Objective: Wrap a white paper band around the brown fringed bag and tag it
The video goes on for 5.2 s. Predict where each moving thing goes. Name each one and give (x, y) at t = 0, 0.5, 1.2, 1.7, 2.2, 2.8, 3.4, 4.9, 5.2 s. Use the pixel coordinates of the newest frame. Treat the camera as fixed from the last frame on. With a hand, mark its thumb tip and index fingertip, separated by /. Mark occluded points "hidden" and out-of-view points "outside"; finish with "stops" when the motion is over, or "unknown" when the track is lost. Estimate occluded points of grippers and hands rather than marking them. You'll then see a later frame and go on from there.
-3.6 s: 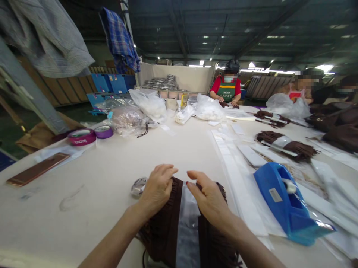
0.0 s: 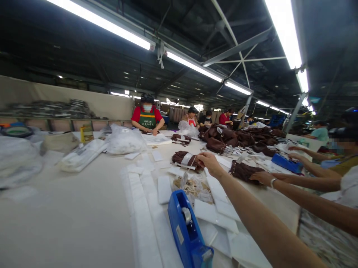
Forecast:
paper hang tag with string: hidden (206, 194) outside hidden hidden outside outside outside outside

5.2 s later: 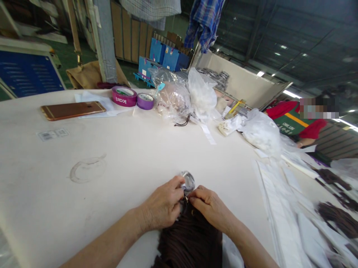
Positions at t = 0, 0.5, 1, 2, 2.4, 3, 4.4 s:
brown fringed bag: (190, 244) (188, 248) (187, 246) (187, 253) (187, 253) (186, 258) (186, 258)
paper hang tag with string: (230, 253) (229, 259) (227, 261) outside outside (230, 262) (190, 235)
left hand: (176, 202)/(183, 203) (179, 201)/(184, 202) (174, 202)/(182, 207) (177, 193)/(176, 195) (179, 198)/(185, 200) (177, 195)/(180, 194) (177, 192)/(174, 192)
right hand: (192, 198)/(188, 207) (188, 197)/(187, 209) (186, 196)/(183, 203) (187, 198)/(180, 201) (189, 199)/(181, 200) (201, 193)/(194, 191) (185, 216)/(186, 216)

